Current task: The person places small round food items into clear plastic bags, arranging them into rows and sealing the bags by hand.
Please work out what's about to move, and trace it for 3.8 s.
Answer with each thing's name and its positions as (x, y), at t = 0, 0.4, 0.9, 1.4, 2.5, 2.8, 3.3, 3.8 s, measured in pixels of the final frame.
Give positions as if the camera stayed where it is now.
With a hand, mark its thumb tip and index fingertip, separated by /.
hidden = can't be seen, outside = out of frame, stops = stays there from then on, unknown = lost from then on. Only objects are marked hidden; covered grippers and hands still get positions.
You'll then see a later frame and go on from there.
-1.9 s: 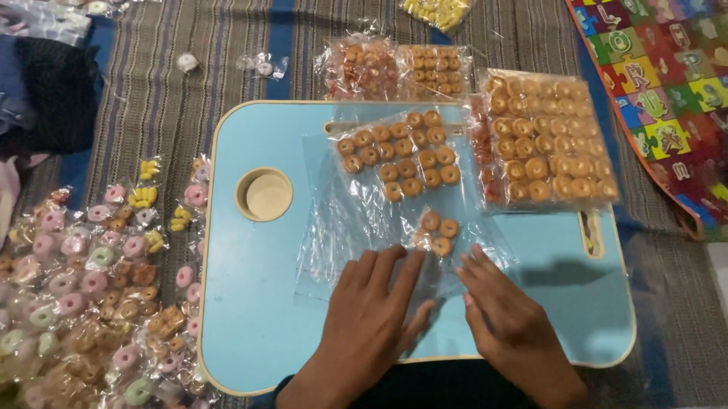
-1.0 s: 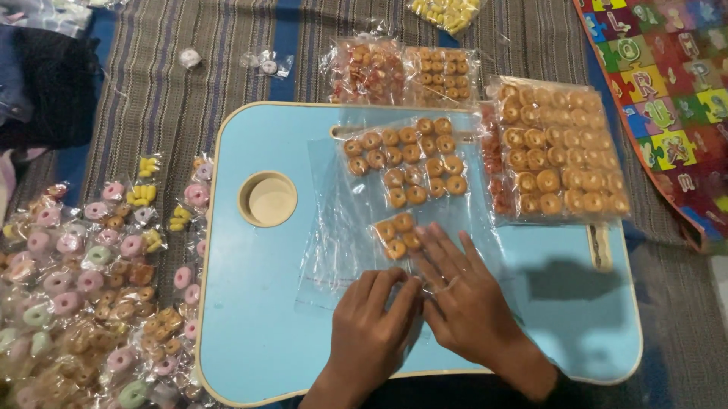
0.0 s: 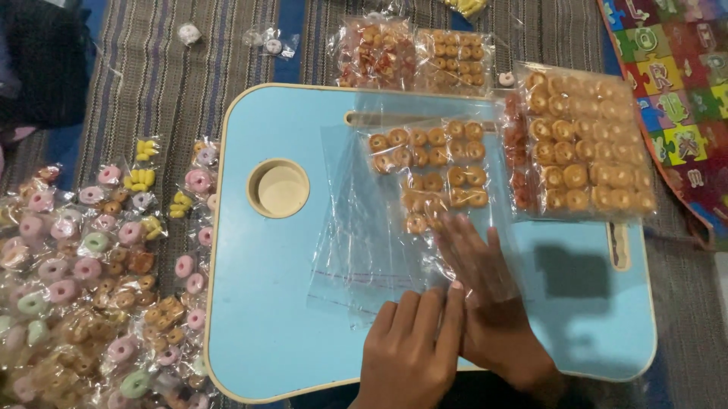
clear plastic bag being filled with round biscuits: (438, 202) (419, 196) (421, 188) stops
small packet of four round biscuits: (423, 212) (389, 209) (398, 198) (388, 194) (398, 189) (395, 190) (394, 192) (395, 185)
left hand: (454, 300)/(454, 287) (415, 295)/(411, 268) (404, 217)/(391, 199) (399, 218)/(396, 193) (383, 213)/(393, 168) stops
right hand: (453, 288)/(434, 229) (406, 292)/(408, 221) (412, 277)/(431, 208) (409, 269)/(412, 209) (393, 314)/(397, 215) (376, 311)/(390, 206) (379, 307)/(390, 207) (370, 324)/(393, 210)

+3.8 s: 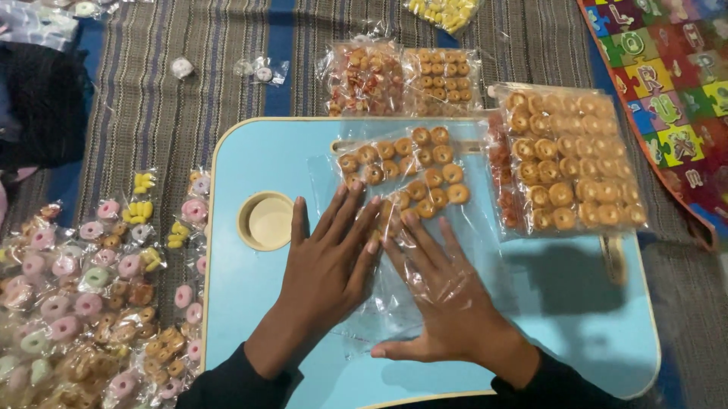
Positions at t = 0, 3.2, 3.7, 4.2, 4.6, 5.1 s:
small packet of four round biscuits: (384, 212) (365, 194) stops
small packet of four round biscuits: hidden hidden hidden (80, 301) (88, 310) (99, 323)
left hand: (376, 245)/(378, 197) (61, 306)/(46, 292) (103, 309)/(94, 299) (83, 305)/(77, 303) (99, 331)/(84, 315) (84, 339)/(83, 336)
right hand: (366, 355)/(382, 240) (532, 346)/(520, 278) (512, 277)/(498, 267) (489, 272)/(487, 259) (486, 311)/(476, 274) (479, 310)/(472, 275)

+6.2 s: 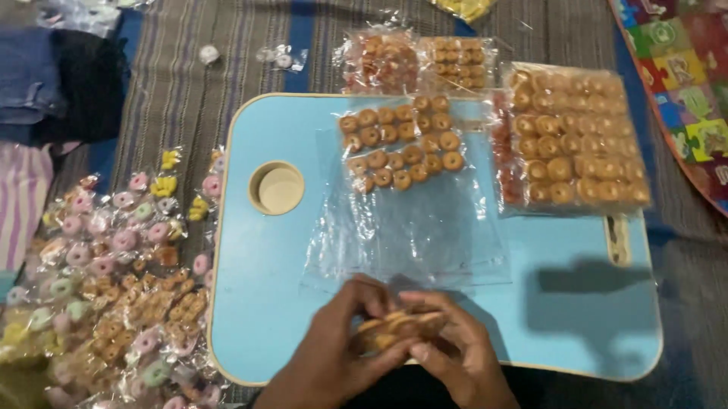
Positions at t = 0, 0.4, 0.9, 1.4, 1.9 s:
small packet of four round biscuits: (404, 326) (512, 295) (465, 321) (444, 201) (444, 201)
small packet of four round biscuits: (387, 334) (525, 308) (488, 308) (488, 310) (412, 237)
left hand: (403, 345)/(375, 316) (444, 287)/(429, 245) (417, 265)/(423, 247) (419, 265)/(424, 238) (420, 265)/(428, 241)
right hand: (418, 346)/(412, 302) (530, 315)/(526, 304) (479, 314)/(482, 310) (487, 309)/(487, 308) (442, 279)/(451, 250)

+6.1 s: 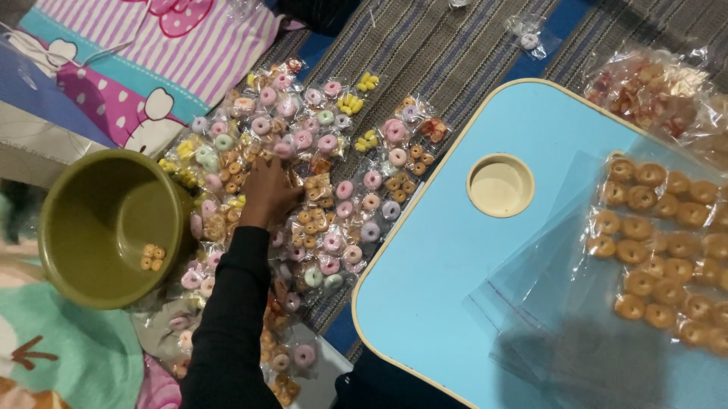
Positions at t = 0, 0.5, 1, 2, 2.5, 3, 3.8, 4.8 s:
clear plastic bag being filled with round biscuits: (660, 270) (660, 270) (660, 270) (640, 271) (648, 272) (643, 269) stops
small packet of four round biscuits: (708, 319) (708, 319) (708, 319) (708, 319) (708, 319) (708, 319) (696, 331) (713, 337)
small packet of four round biscuits: (648, 298) (648, 298) (648, 298) (648, 298) (648, 298) (641, 300) (639, 298) (651, 312)
small packet of four round biscuits: hidden (288, 165) (312, 135) outside (645, 404) (628, 313) (609, 299) (597, 299)
small packet of four round biscuits: hidden hidden (322, 141) outside outside stops
left hand: (312, 191)/(286, 172) (295, 178)/(293, 170) (302, 144)/(305, 131) (604, 379)/(615, 376) (624, 395)/(638, 386) (626, 388)/(654, 379) (622, 388)/(639, 375) (627, 391)/(636, 375)

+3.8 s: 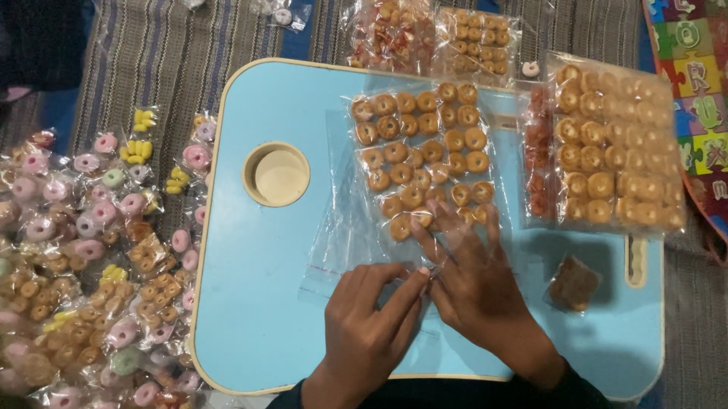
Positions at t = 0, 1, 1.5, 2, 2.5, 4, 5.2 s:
small packet of four round biscuits: (386, 165) (386, 165) (386, 165) (386, 165) (386, 165) (386, 165) (397, 176)
small packet of four round biscuits: (473, 203) (481, 203) (482, 197) (483, 197) (482, 200) (483, 202) (492, 220)
small packet of four round biscuits: (430, 200) (436, 208) (437, 208) (438, 202) (438, 200) (450, 206) (454, 223)
left hand: (420, 287)/(423, 270) (423, 287)/(422, 271) (423, 286)/(424, 270) (427, 290)/(421, 260) (416, 299)/(414, 254) (424, 301)/(428, 267) (385, 294)/(386, 285)
right hand: (428, 274)/(415, 227) (424, 278)/(413, 225) (421, 276)/(425, 217) (415, 287)/(421, 226) (411, 287)/(414, 227) (540, 293)/(534, 268) (523, 259)/(518, 257)

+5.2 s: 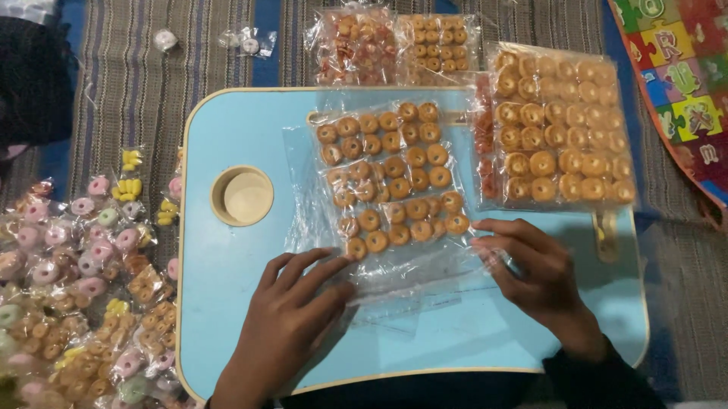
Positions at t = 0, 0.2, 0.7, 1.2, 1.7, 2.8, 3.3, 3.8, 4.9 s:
clear plastic bag being filled with round biscuits: (392, 185) (386, 192) (385, 200) (380, 197) (372, 186) (376, 191) (375, 190) (379, 197) (374, 200)
small packet of four round biscuits: (351, 184) (345, 195) (346, 203) hidden hidden hidden hidden hidden hidden
small packet of four round biscuits: (444, 215) (437, 226) (436, 239) (430, 237) (430, 237) (430, 237) (430, 237) (430, 237) hidden
small packet of four round biscuits: (407, 222) (400, 232) (400, 244) (401, 243) hidden hidden hidden hidden hidden
small packet of four round biscuits: (363, 233) (357, 243) (353, 249) hidden hidden hidden hidden hidden hidden
left hand: (348, 297)/(347, 288) (330, 284)/(340, 274) (334, 270)/(307, 243) (399, 218)/(383, 159) (390, 211)/(373, 151) (384, 205)/(375, 152) (383, 207)/(374, 152) (391, 208)/(376, 156) (344, 242)/(338, 213)
right hand: (482, 249)/(477, 247) (471, 253)/(477, 254) (465, 246)/(471, 253) (437, 250)/(459, 222) (380, 215)/(385, 147) (383, 208)/(382, 152) (381, 211)/(382, 152) (413, 234)/(406, 210) (437, 240)/(430, 232)

